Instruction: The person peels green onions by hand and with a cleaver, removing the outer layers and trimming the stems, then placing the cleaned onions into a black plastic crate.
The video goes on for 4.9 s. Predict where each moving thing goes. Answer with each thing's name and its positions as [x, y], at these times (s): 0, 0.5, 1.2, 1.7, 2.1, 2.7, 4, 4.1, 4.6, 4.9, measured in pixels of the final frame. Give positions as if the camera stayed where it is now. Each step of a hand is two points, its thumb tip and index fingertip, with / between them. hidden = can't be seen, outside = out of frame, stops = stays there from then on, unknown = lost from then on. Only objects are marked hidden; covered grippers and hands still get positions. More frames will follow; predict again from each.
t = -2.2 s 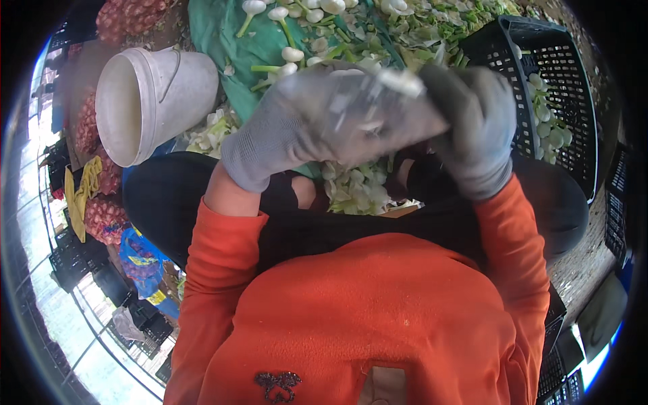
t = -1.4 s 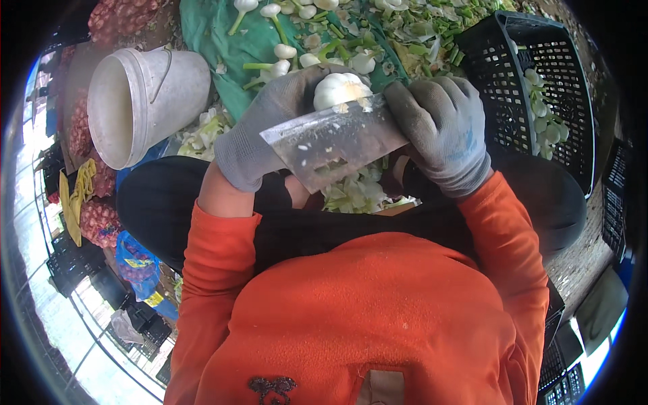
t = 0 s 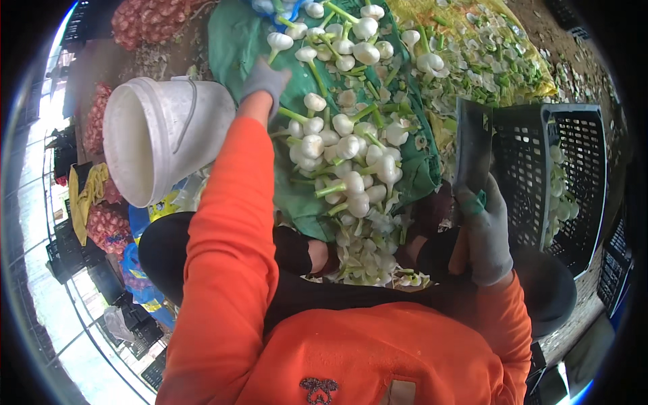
cleaver with wooden handle: [473, 147] [458, 136] [516, 147] [370, 260] [371, 263] [460, 149] [458, 144] [490, 148] [473, 137] [476, 140]
large white bulb with green stem: [279, 42] [287, 43] [300, 12] [404, 229] [393, 207] [394, 244] [304, 108] [309, 127] [322, 116] [322, 116]
white bulb with green stem: [306, 54] [306, 54] [306, 54] [306, 54] [306, 54] [306, 54] [306, 54] [306, 54] [306, 54] [326, 71]
left hand: [288, 69]/[263, 54] [298, 50]/[275, 50] [312, 67]/[330, 40] [409, 272]/[391, 170] [394, 244]/[392, 181] [385, 295]/[421, 245] [313, 120]/[309, 108] [330, 135]/[305, 118] [334, 80]/[314, 72] [333, 80]/[313, 66]
right hand: [462, 186]/[460, 169] [454, 165]/[451, 159] [497, 193]/[497, 163] [439, 251]/[445, 240] [433, 247]/[436, 233] [496, 186]/[503, 169] [445, 195]/[444, 174] [475, 188]/[471, 168] [464, 178]/[460, 164] [468, 184]/[462, 166]

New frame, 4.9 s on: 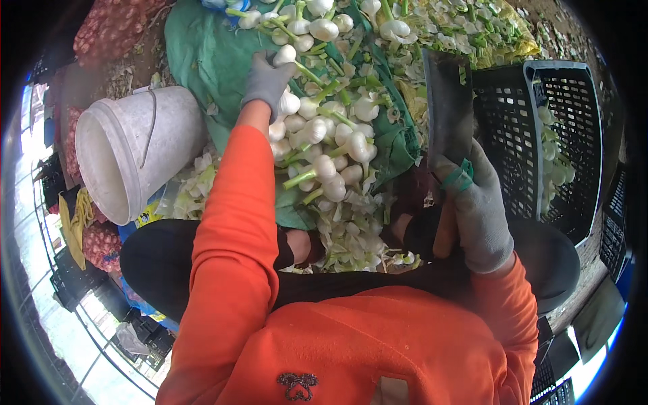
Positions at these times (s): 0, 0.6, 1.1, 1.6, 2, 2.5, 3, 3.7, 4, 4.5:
cleaver with wooden handle: [449, 106] [456, 102] [445, 112] [323, 220] [319, 236] [367, 192] [401, 111] [530, 106] [509, 92] [460, 99]
white bulb with green stem: [286, 55] [309, 98] [312, 185] [329, 169] [339, 195] [357, 225] [337, 206] [313, 84] hidden hidden
white bulb with green stem: [304, 43] [304, 43] [304, 43] [304, 43] [304, 43] [304, 43] [304, 43] [304, 43] [314, 61] [332, 99]
left hand: [294, 64]/[273, 52] [342, 99]/[293, 71] [314, 203]/[330, 156] [352, 210]/[330, 153] [341, 223]/[354, 168] [368, 263]/[389, 212] [361, 272]/[363, 186] [321, 49]/[294, 28] [335, 36]/[315, 14] [336, 69]/[342, 71]
right hand: [443, 158]/[437, 138] [442, 163]/[455, 138] [432, 168]/[438, 136] [392, 218]/[392, 203] [387, 226]/[379, 210] [422, 191]/[419, 176] [449, 148]/[456, 134] [510, 159]/[500, 142] [490, 143]/[484, 137] [463, 149]/[465, 132]

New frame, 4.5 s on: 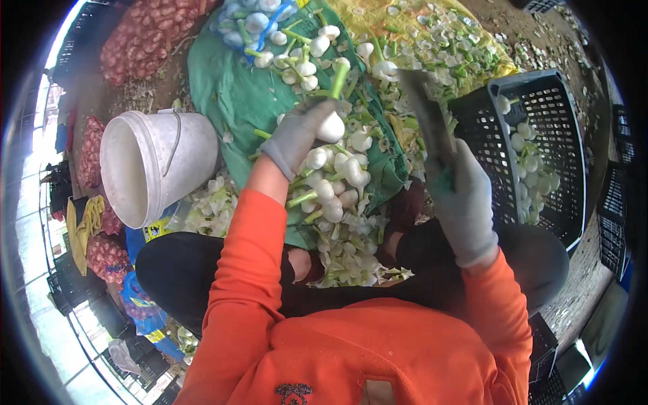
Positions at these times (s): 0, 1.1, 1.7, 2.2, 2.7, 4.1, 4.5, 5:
cleaver with wooden handle: [427, 116] [386, 143] [316, 218] [324, 224] [323, 232] [438, 133] [463, 133] [508, 116]
white bulb with green stem: [329, 127] [370, 190] [336, 191] [333, 202] [321, 212] [296, 166] [282, 161] hidden
left hand: [332, 102]/[338, 104] [373, 212]/[364, 162] [355, 211]/[365, 179] [353, 226]/[344, 177] [340, 233]/[327, 177] [308, 172]/[287, 147] [295, 165]/[271, 143] [318, 104]/[307, 87]
right hand: [433, 156]/[435, 143] [382, 197]/[388, 169] [378, 223]/[374, 207] [376, 217]/[372, 197] [378, 221]/[369, 206] [424, 189]/[420, 154] [451, 183]/[442, 154] [498, 166]/[488, 170]

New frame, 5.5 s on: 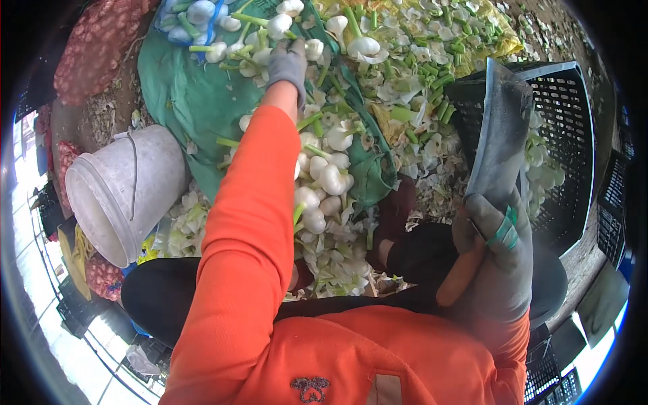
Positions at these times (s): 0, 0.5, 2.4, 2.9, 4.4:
cleaver with wooden handle: [500, 134] [440, 136] [313, 271] [459, 159] [374, 114]
white bulb with green stem: [314, 49] [375, 142] [333, 241] [272, 187] hidden
white bulb with green stem: [269, 58] [269, 58] [269, 58] [269, 58] [334, 147]
left hand: [301, 40]/[291, 40] [385, 144]/[376, 127] [340, 269]/[335, 224] [298, 199]/[261, 164] [353, 163]/[341, 141]
right hand: [483, 202]/[473, 184] [462, 193]/[471, 174] [377, 259]/[370, 249] [442, 216]/[451, 192] [420, 174]/[427, 165]

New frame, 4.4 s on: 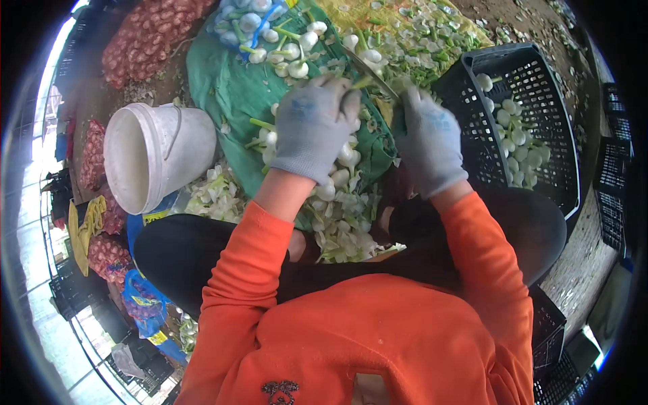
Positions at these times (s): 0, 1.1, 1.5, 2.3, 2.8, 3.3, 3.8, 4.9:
cleaver with wooden handle: [367, 71] [323, 152] [320, 168] [323, 169] [389, 114] [407, 102] [404, 102] [388, 98]
white bulb with green stem: [342, 96] [338, 135] [337, 138] [336, 138] [267, 125] hidden hidden hidden
white bulb with green stem: [298, 70] [298, 70] [298, 70] [298, 70] [298, 70] [303, 67] [301, 73] [316, 114]
left hand: [354, 96]/[346, 85] [354, 175]/[351, 144] [346, 169]/[341, 140] [336, 176]/[338, 137] [281, 120]/[268, 115] [305, 67]/[294, 61] [286, 64]/[304, 59] [328, 98]/[319, 86]
right hand: [401, 111]/[405, 104] [377, 174]/[369, 147] [370, 170]/[368, 155] [374, 164]/[366, 141] [407, 142]/[411, 131] [409, 137]/[408, 124] [408, 140]/[407, 127] [404, 134]/[411, 121]

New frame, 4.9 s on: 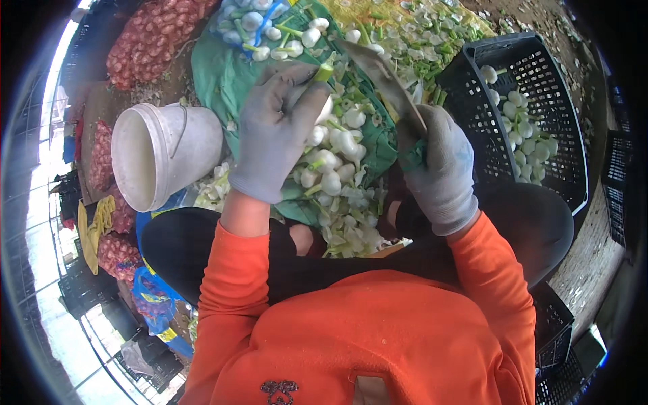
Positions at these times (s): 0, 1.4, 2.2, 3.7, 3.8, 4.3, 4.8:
cleaver with wooden handle: [385, 86] [390, 97] [318, 168] [319, 191] [329, 177] [450, 64] [504, 56]
white bulb with green stem: [309, 103] [349, 108] [335, 141] [321, 156] [323, 153] [271, 130] hidden
left hand: [323, 88]/[315, 76] [334, 98]/[331, 89] [352, 170]/[335, 120] [320, 134]/[345, 128] [337, 165]/[350, 137] [287, 133]/[267, 123] [374, 49]/[359, 41]
right hand: [403, 121]/[409, 108] [394, 135]/[395, 118] [375, 169]/[372, 147] [374, 176]/[361, 156] [380, 164]/[367, 143] [452, 111]/[450, 108] [497, 97]/[494, 103]

